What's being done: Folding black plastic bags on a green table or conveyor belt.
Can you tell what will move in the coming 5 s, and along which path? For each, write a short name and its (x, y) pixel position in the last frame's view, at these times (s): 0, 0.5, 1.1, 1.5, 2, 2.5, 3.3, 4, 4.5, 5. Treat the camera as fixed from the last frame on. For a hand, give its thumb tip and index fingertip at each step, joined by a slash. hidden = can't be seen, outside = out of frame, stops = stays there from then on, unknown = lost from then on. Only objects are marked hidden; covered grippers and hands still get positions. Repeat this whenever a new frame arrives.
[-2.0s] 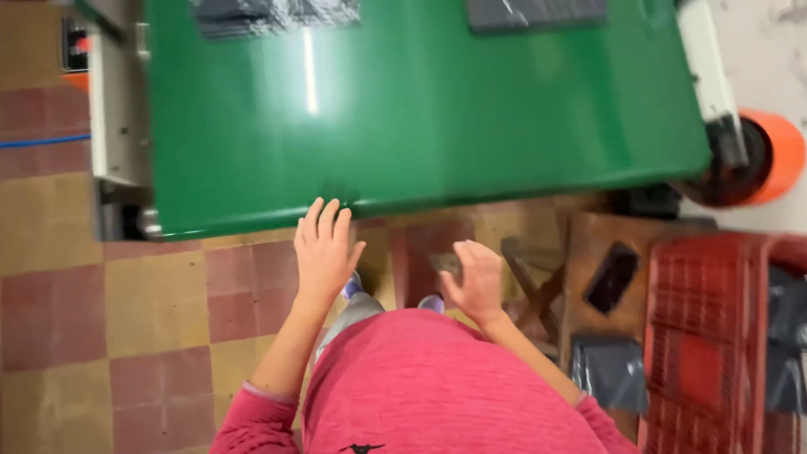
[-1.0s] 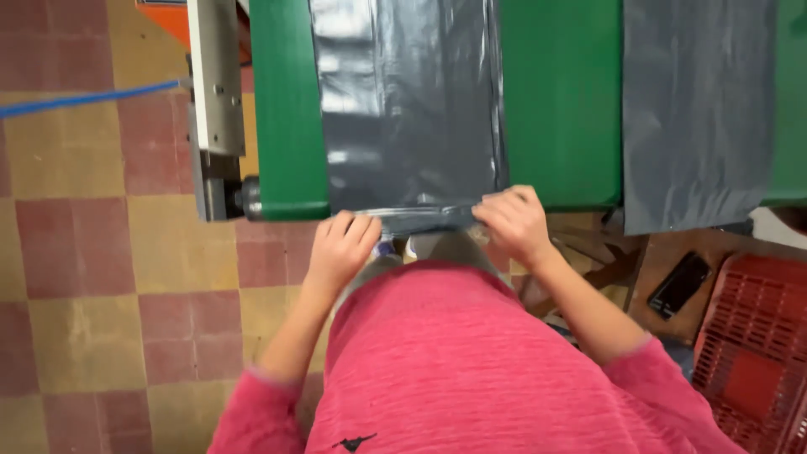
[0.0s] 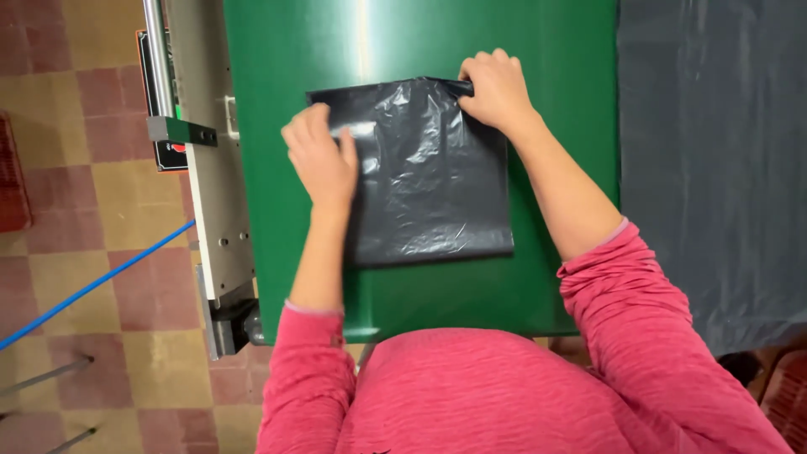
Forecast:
black plastic bag: (422, 173) (418, 211) (438, 227) (490, 219) (465, 249) (385, 267) stops
black plastic bag: (712, 170) (712, 170) (712, 170) (712, 170) (712, 170) (589, 178) (565, 132) (618, 150) (652, 185) (655, 203)
left hand: (354, 138)/(335, 113) (294, 184)/(353, 174) (380, 284)/(375, 280) (431, 202)/(432, 219) (476, 275)/(468, 242) (582, 348)/(604, 340) (503, 78)/(483, 62) (540, 135)/(529, 113) (599, 238)/(584, 229) (647, 173)/(609, 163)
right hand: (462, 100)/(466, 83) (490, 232)/(489, 226) (431, 307)/(420, 273) (477, 284)/(467, 266) (533, 339)/(518, 332) (616, 346)/(612, 335) (641, 50)/(663, 4) (711, 197)/(707, 182) (597, 252)/(599, 228) (674, 233)/(665, 214)

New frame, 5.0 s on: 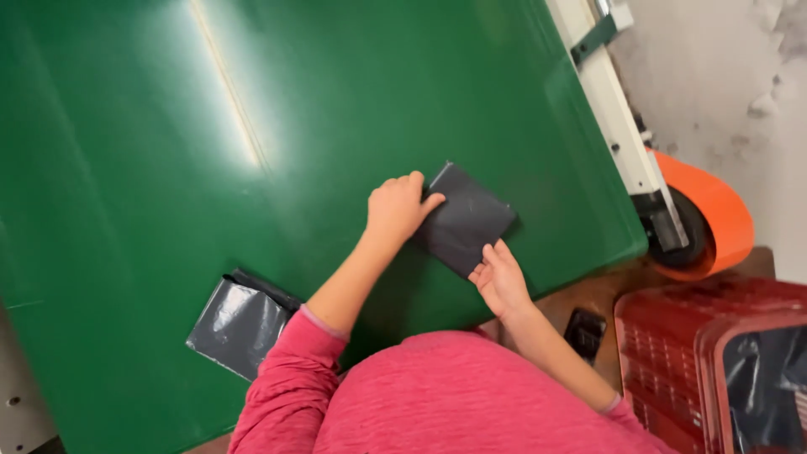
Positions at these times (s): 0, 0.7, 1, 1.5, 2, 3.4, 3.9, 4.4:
black plastic bag: (240, 324) (240, 324) (242, 237) (270, 223) (532, 291) hidden hidden hidden
black plastic bag: (464, 219) (382, 209) (272, 202) (297, 202) (521, 273) (525, 369) stops
left hand: (443, 195)/(417, 192) (375, 198)/(352, 188) (284, 172)/(258, 173) (313, 175)/(287, 162) (466, 256)/(470, 236) (288, 301)/(272, 270) (256, 308)/(232, 264) (236, 303)/(189, 246)
right hand: (487, 242)/(479, 228) (430, 214)/(454, 178) (336, 220)/(352, 190) (336, 213)/(362, 187) (477, 263)/(497, 241) (313, 274)/(314, 239) (286, 282)/(282, 225) (284, 299)/(284, 235)

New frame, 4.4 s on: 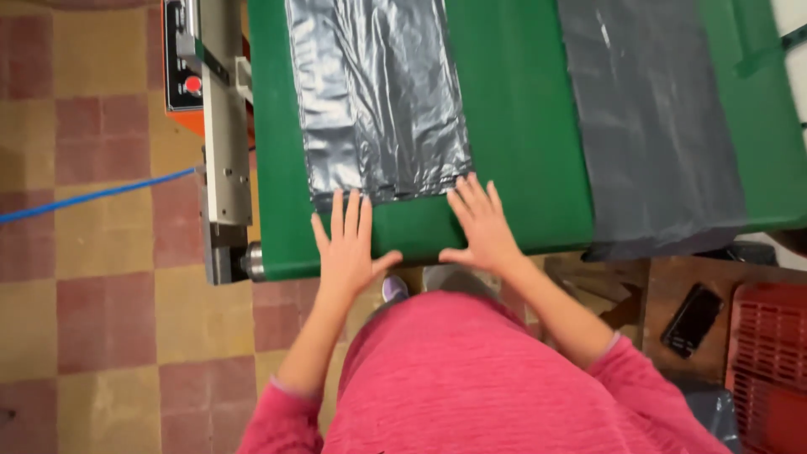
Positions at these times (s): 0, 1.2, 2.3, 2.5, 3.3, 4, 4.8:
black plastic bag: (378, 95) (397, 126) (387, 112) (386, 124) (443, 181) (443, 162) (443, 162)
black plastic bag: (656, 126) (656, 126) (656, 126) (656, 126) (656, 126) (656, 126) (624, 94)
left hand: (399, 256)/(362, 199) (347, 237)/(338, 225) (271, 111)/(308, 113) (331, 175)/(299, 145) (392, 167)/(400, 192) (525, 238)/(526, 199) (585, 166)/(595, 151)
right hand: (441, 255)/(448, 192) (512, 187)/(509, 178) (455, 150)/(445, 139) (457, 168)/(448, 154) (457, 213)/(445, 205) (611, 258)/(593, 261) (732, 158)/(754, 125)

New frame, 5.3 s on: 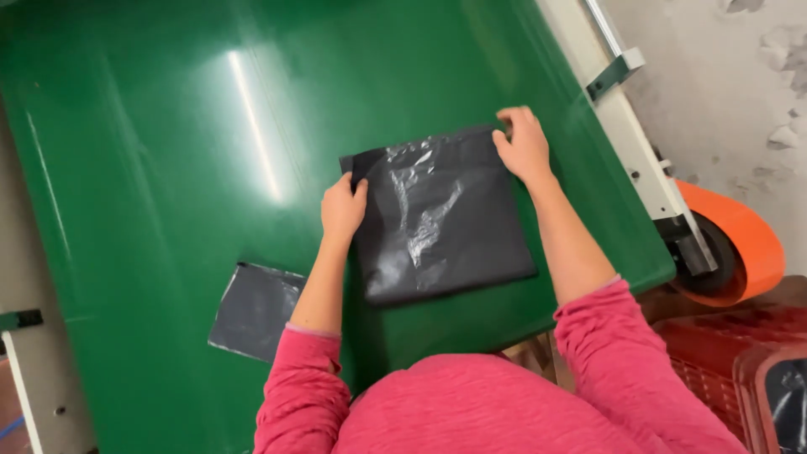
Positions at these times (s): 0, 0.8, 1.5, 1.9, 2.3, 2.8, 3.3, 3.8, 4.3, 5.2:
black plastic bag: (256, 311) (256, 311) (256, 311) (256, 311) (256, 311) (316, 297) (368, 358) (596, 453) hidden hidden
black plastic bag: (439, 217) (438, 248) (472, 251) (486, 261) (368, 279) (324, 279) (373, 352) outside outside outside
left hand: (362, 176)/(350, 171) (361, 248)/(362, 226) (442, 206)/(440, 238) (456, 226)/(451, 218) (348, 277)/(334, 262) (328, 245)/(304, 236) (357, 336)/(348, 316) (434, 388)/(437, 372) (394, 383)/(388, 361) (263, 388)/(236, 346)
right hand: (493, 134)/(497, 118) (502, 272)/(494, 264) (476, 288)/(469, 276) (502, 276)/(502, 271) (409, 268)/(421, 240) (357, 273)/(375, 238) (408, 326)/(419, 310) outside (605, 442)/outside (342, 371)/(323, 328)

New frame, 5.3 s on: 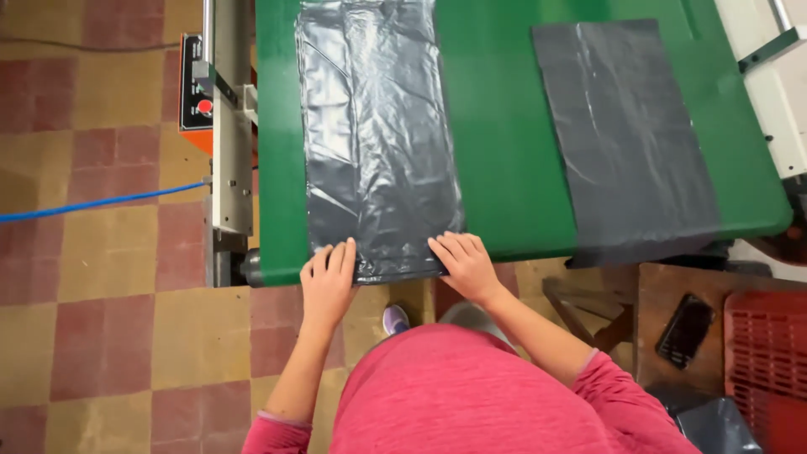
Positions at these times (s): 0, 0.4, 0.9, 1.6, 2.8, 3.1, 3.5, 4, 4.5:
black plastic bag: (378, 141) (381, 153) (380, 155) (365, 193) (405, 191) (405, 195) (354, 256) stops
black plastic bag: (623, 139) (623, 139) (623, 139) (623, 139) (623, 139) (623, 139) (568, 158) (607, 199) (627, 197)
left hand: (356, 282)/(349, 242) (342, 293)/(344, 277) (310, 174)/(310, 159) (282, 144)/(317, 149) (358, 167)/(354, 189) (386, 187)/(360, 186) (544, 315)/(577, 301) (627, 339)/(637, 327) (562, 210)/(550, 220)
right hand: (442, 274)/(431, 238) (454, 273)/(443, 262) (455, 149)/(454, 139) (391, 127)/(389, 112) (427, 214)/(419, 209) (459, 239)/(445, 242) (577, 313)/(577, 297) (712, 326)/(716, 317) (748, 139)/(755, 120)

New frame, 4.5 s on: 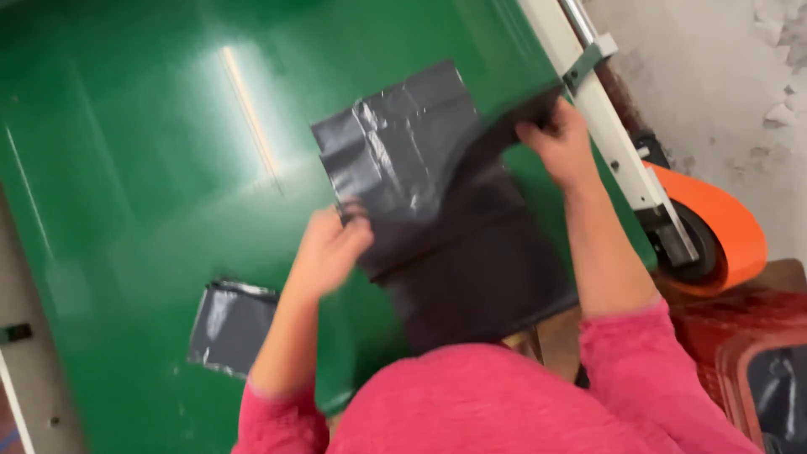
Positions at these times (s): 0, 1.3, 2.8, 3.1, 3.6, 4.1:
black plastic bag: (441, 208) (438, 194) (379, 141) (395, 127) (444, 138) (527, 161)
left hand: (365, 232)/(362, 242) (441, 222)/(430, 182) (282, 140)/(332, 132) (350, 163)/(315, 138) (398, 111)/(405, 148) (471, 183)/(464, 173)
right hand: (524, 142)/(525, 125) (577, 297)/(531, 275) (415, 102)/(408, 96) (440, 143)/(430, 128) (448, 188)/(444, 183) (490, 157)/(510, 120)

